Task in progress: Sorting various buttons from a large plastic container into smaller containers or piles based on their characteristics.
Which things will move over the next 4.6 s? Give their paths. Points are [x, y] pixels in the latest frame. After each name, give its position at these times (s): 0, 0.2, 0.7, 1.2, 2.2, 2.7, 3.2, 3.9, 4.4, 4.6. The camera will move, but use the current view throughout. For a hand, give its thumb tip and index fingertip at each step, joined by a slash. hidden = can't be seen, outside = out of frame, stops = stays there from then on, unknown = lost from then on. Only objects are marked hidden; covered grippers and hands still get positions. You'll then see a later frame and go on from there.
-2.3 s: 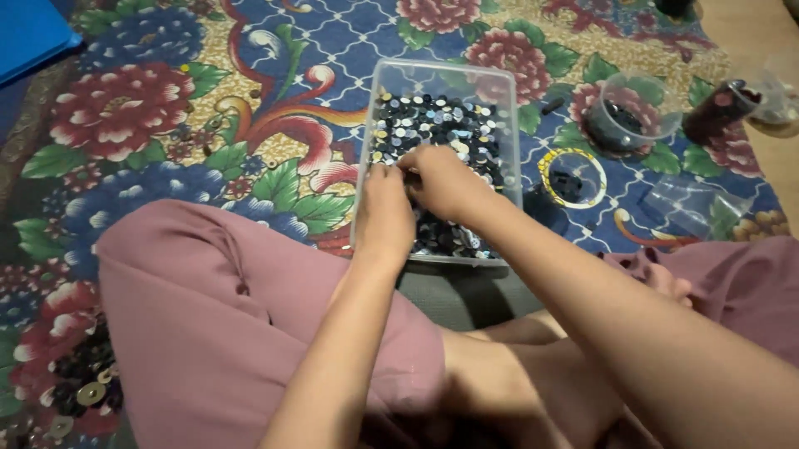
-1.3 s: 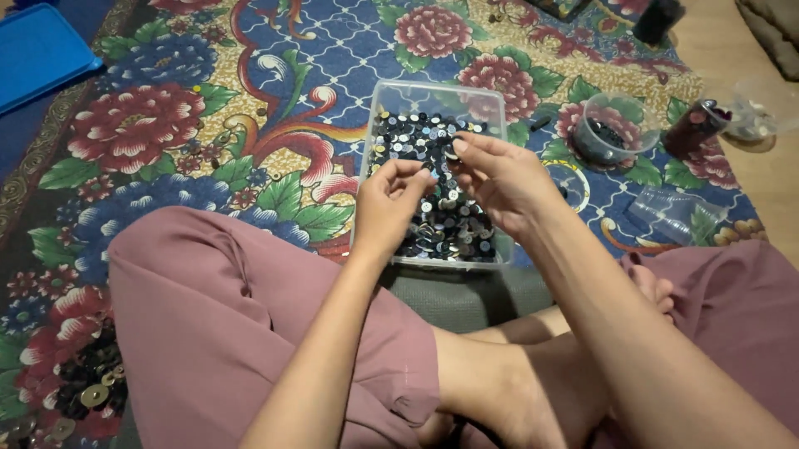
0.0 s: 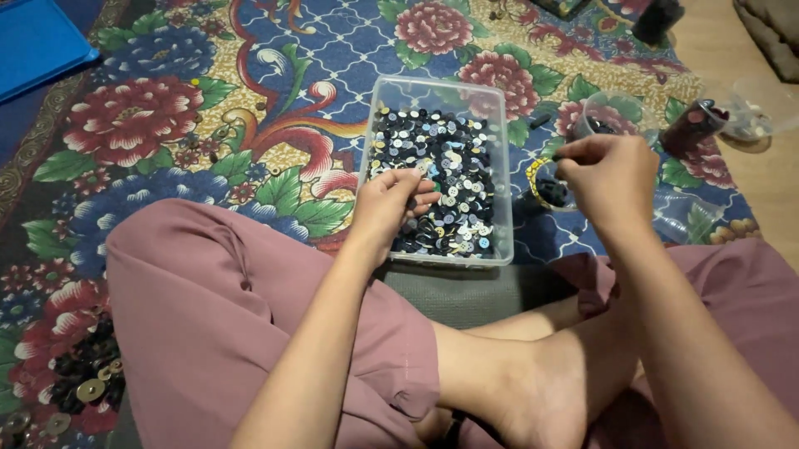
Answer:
small dark grey button: hidden [417, 199] [433, 194] hidden hidden hidden hidden hidden hidden hidden
small black button: hidden hidden hidden hidden [452, 143] [479, 167] hidden hidden hidden hidden
left hand: [413, 175]/[420, 179] [407, 175]/[418, 178] [404, 173]/[415, 174] [389, 201]/[388, 175] [398, 200]/[403, 182] [403, 200]/[411, 187] [406, 208]/[403, 187] [428, 224]/[427, 209] [406, 186]/[416, 165] [391, 197]/[405, 170]
right hand: [569, 167]/[564, 153] [568, 177]/[570, 170] [433, 207]/[429, 201] [482, 164]/[480, 144] [453, 147]/[450, 137] [476, 177]/[467, 156] [538, 145]/[538, 136] [457, 208]/[451, 197] [477, 188]/[465, 165] [459, 199]/[450, 183]

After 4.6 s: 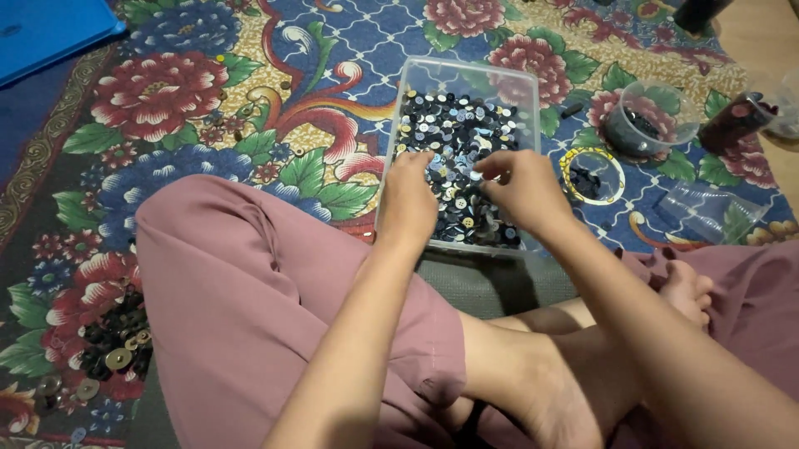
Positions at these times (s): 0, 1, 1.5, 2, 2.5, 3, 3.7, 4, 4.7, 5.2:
small black button: [479, 176] [524, 141] [534, 171] [578, 161] [621, 151] hidden hidden hidden hidden hidden
small black button: hidden hidden hidden hidden hidden hidden [489, 154] [519, 146] hidden hidden
left hand: [417, 183]/[433, 156] [477, 162]/[476, 161] [517, 142]/[523, 142] [520, 139]/[525, 138] [545, 166]/[560, 166] [449, 199]/[449, 185] [441, 175]/[444, 176] [440, 175]/[443, 175] [461, 167]/[459, 164] [443, 198]/[445, 190]
right hand: [486, 188]/[477, 171] [532, 141]/[528, 144] [530, 182]/[537, 166] [560, 151]/[576, 138] [629, 169]/[630, 143] [489, 199]/[479, 188] [494, 155]/[491, 155] [528, 143]/[529, 140] [480, 174]/[482, 171] [513, 176]/[507, 159]

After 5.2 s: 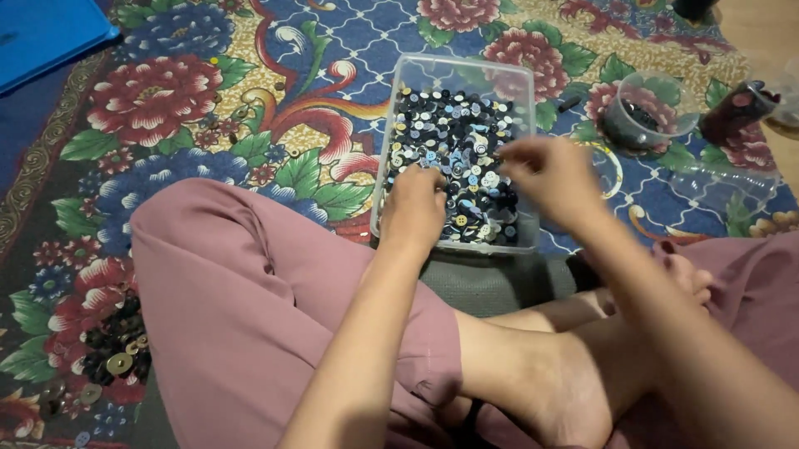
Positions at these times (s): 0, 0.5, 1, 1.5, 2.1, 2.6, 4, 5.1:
dark round button: hidden hidden [463, 136] [462, 153] [584, 138] hidden hidden hidden
left hand: [439, 197]/[441, 189] [451, 208]/[454, 206] [446, 157]/[445, 150] [450, 155]/[451, 149] [408, 176]/[420, 150] [434, 192]/[450, 184] [441, 175]/[450, 169] [455, 184]/[461, 171]
right hand: [509, 173]/[502, 156] [473, 205]/[467, 201] [475, 138]/[469, 122] [466, 154]/[468, 138] [595, 136]/[597, 124] [476, 203]/[467, 185] [466, 170]/[466, 162] [478, 189]/[480, 169]

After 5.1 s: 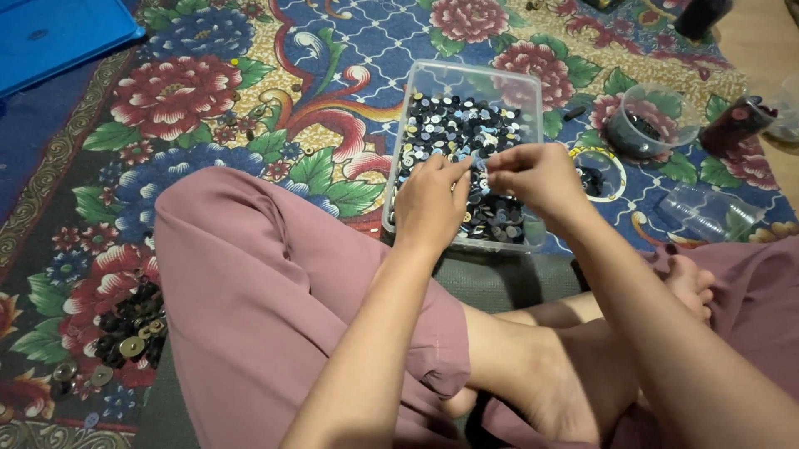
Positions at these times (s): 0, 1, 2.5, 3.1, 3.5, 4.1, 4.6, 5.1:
small dark button: hidden hidden hidden [467, 173] [475, 164] [491, 135] [477, 171] [470, 165]
left hand: [464, 177]/[470, 165] [477, 207]/[472, 186] [446, 195]/[436, 182] [460, 182]/[458, 168] [469, 173]/[466, 163] [470, 161]/[457, 147] [470, 174]/[474, 169] [462, 170]/[466, 165]
right hand: [485, 184]/[488, 165] [474, 159]/[464, 152] [465, 196]/[476, 182] [476, 175]/[475, 180] [480, 166]/[476, 177] [492, 135]/[481, 149] [476, 180]/[476, 187] [476, 180]/[475, 174]

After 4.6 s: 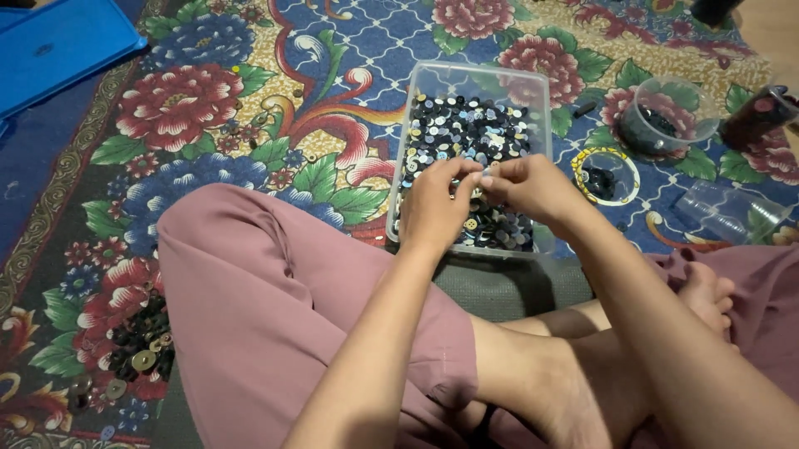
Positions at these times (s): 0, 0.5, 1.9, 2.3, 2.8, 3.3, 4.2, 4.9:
small black button: hidden hidden hidden [425, 145] [463, 128] [481, 154] [472, 174] [470, 184]
left hand: [476, 179]/[479, 172] [467, 175]/[471, 169] [430, 196]/[416, 158] [428, 188]/[416, 158] [425, 187]/[419, 159] [474, 160]/[461, 166] [480, 187]/[472, 182] [459, 184]/[458, 187]
right hand: [482, 183]/[482, 190] [483, 184]/[481, 177] [436, 148]/[428, 135] [429, 145]/[428, 138] [472, 129]/[477, 131] [475, 155]/[479, 154] [478, 167]/[477, 171] [477, 172]/[475, 181]

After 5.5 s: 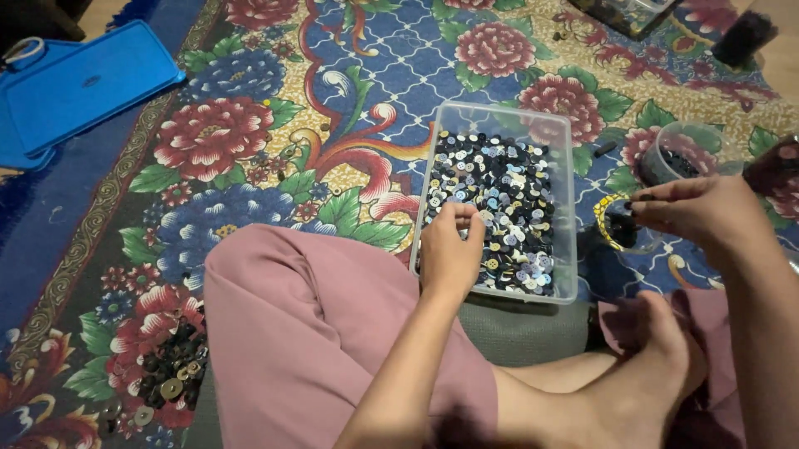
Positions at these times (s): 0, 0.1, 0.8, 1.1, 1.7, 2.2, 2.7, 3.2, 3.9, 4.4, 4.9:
handful of mixed buttons: hidden hidden hidden [499, 155] [507, 124] [508, 152] [522, 221] hidden hidden hidden hidden
small black button: hidden hidden hidden hidden hidden hidden hidden hidden [502, 224] [615, 192] hidden
left hand: [475, 221]/[474, 219] [476, 219]/[475, 218] [465, 223]/[462, 200] [477, 207]/[455, 183] [476, 95]/[459, 94] [478, 109]/[485, 123] [489, 196]/[502, 199] [470, 259]/[471, 210] [463, 239]/[472, 214] [466, 237]/[477, 213] [486, 226]/[492, 206]
right hand: [642, 214]/[642, 202] [644, 212]/[641, 204] [534, 210]/[529, 195] [523, 174]/[536, 162] [538, 101]/[533, 113] [545, 123]/[515, 125] [578, 195]/[555, 203] [487, 259]/[480, 228] [512, 232]/[506, 224] [628, 205]/[621, 203] [634, 215]/[655, 200]

